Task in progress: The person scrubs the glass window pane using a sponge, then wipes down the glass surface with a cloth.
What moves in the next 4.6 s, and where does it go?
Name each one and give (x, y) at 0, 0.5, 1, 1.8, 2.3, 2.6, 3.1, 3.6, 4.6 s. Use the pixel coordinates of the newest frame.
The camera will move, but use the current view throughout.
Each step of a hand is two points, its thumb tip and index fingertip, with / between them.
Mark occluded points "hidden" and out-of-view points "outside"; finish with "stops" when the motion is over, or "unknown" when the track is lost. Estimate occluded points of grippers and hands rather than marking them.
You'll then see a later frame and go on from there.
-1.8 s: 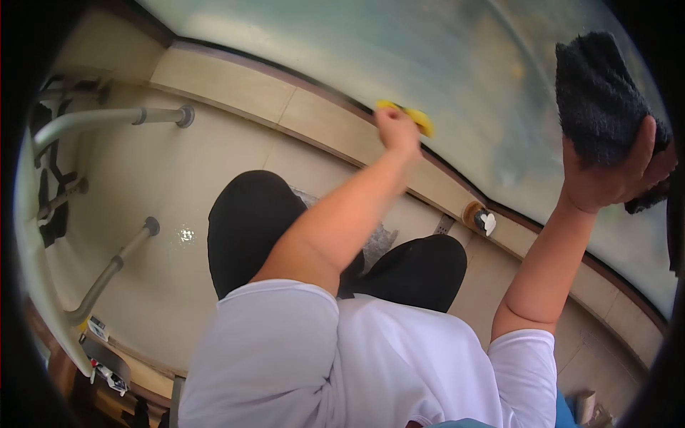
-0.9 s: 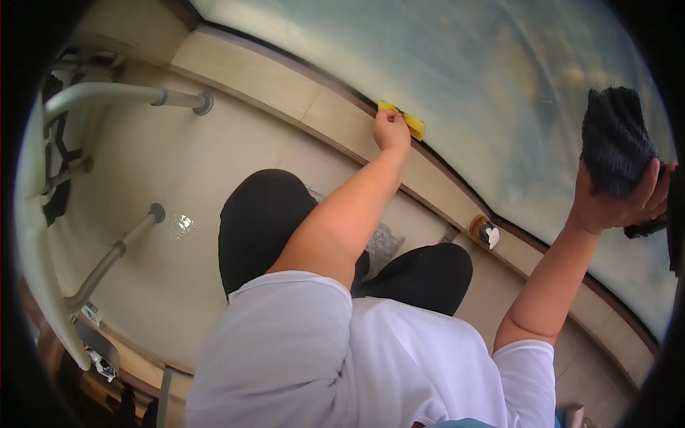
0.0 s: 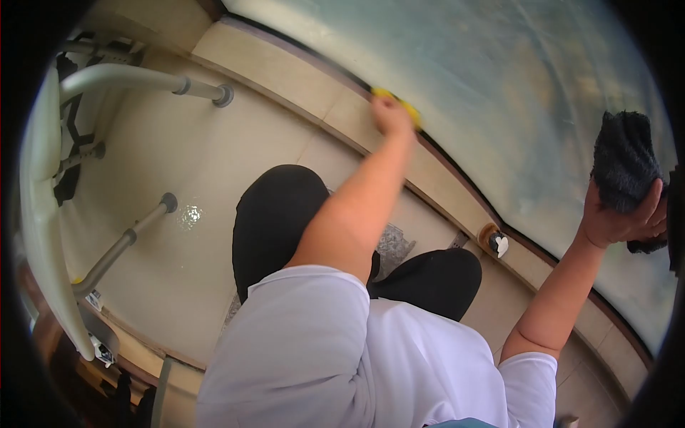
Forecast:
yellow and green sponge: (398, 107) (361, 78) (396, 102) (484, 10) outside outside hidden hidden hidden
dark grey cloth: (628, 169) (624, 162) (621, 157) (616, 156) (633, 176) (631, 168) (632, 167) (636, 174) (648, 297)
left hand: (391, 97)/(389, 98) (363, 82)/(364, 82) (381, 92)/(381, 92) (485, 51)/(485, 34) outside outside unknown
right hand: (596, 163)/(658, 178) (592, 159)/(656, 166) (588, 151)/(654, 162) (584, 147)/(638, 148) (616, 174)/(669, 187) (617, 163)/(667, 180) (625, 165)/(663, 174) (634, 190)/(657, 172) (648, 292)/(654, 308)

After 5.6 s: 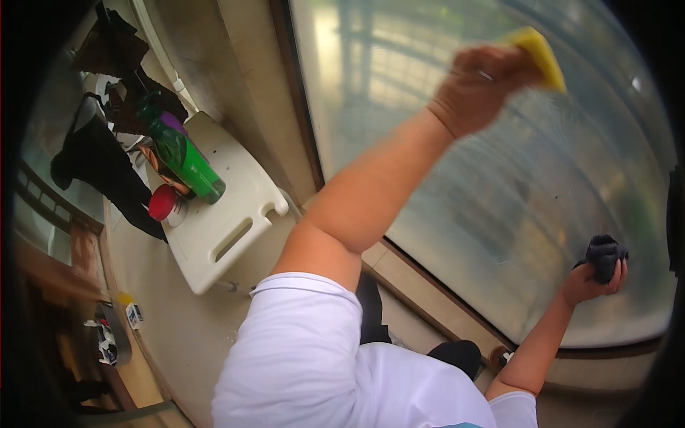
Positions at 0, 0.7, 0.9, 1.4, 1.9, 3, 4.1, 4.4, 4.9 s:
yellow and green sponge: (537, 59) (320, 39) (336, 119) (240, 200) hidden hidden hidden hidden hidden
left hand: (486, 77)/(510, 66) (339, 51)/(336, 41) (321, 129)/(318, 115) (220, 190)/(218, 181) unknown

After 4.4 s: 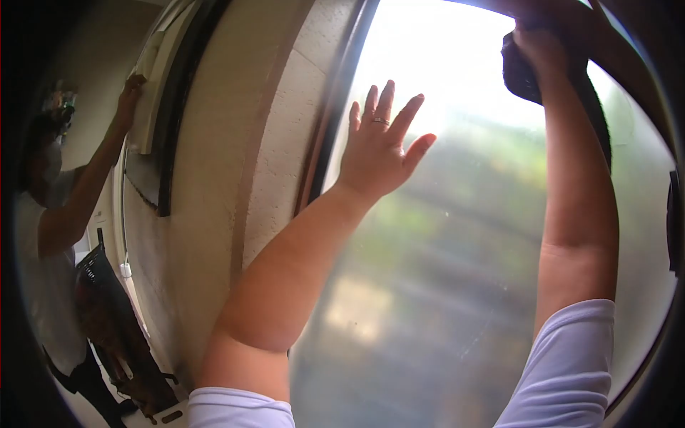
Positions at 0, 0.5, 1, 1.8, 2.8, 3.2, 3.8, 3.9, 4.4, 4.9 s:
dark grey cloth: (551, 77) (439, 50) (486, 45) (514, 63) (409, 64) (401, 148) (491, 64) (544, 79) hidden hidden
left hand: (432, 140)/(417, 97) (393, 122)/(374, 87) (390, 127)/(375, 92) (394, 128)/(373, 90) (347, 93)/(331, 68) (345, 92)/(327, 67) (409, 146)/(406, 109) (407, 149)/(406, 112) (640, 190)/(642, 152) unknown
right hand: (527, 19)/(533, 13) (393, 20)/(398, 13) (459, 18)/(455, 10) (470, 29)/(469, 15) (356, 65)/(354, 56) (341, 164)/(343, 140) (463, 57)/(460, 29) (513, 64)/(510, 36) unknown

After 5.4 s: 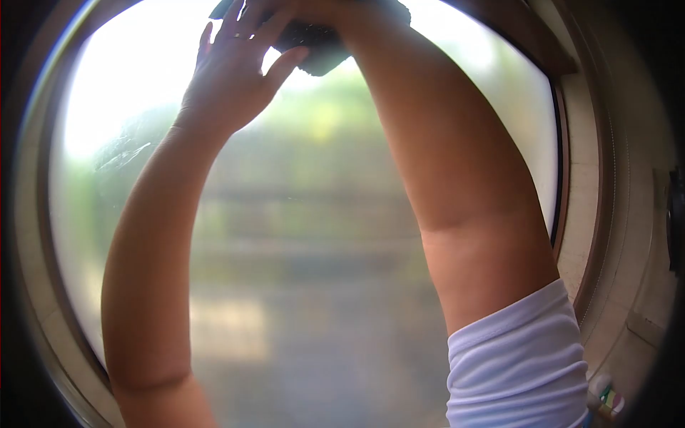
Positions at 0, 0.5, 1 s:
dark grey cloth: (548, 81) (542, 101) (537, 116)
left hand: (292, 53)/outside (462, 114)/(469, 78) (453, 120)/(454, 85)

